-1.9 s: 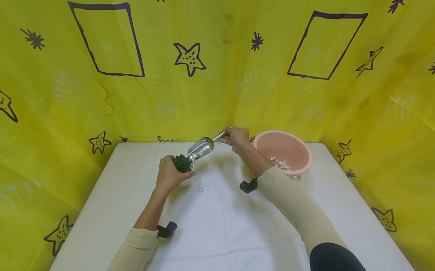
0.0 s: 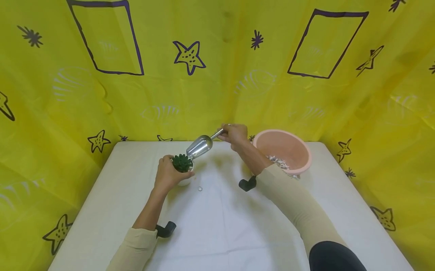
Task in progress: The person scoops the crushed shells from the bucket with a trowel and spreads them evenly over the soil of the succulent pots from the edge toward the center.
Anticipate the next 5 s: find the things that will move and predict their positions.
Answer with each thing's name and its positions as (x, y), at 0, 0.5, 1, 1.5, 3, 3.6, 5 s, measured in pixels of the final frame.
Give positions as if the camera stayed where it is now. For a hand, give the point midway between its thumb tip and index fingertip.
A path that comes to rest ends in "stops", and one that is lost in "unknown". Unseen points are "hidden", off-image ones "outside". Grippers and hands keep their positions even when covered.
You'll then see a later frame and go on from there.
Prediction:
metal scoop trowel: (202, 145) (203, 144) (203, 144) (202, 145) (199, 142) (200, 141) (268, 133)
right hand: (225, 125) (226, 124) (226, 125) (225, 125) (222, 123) (224, 122) (298, 116)

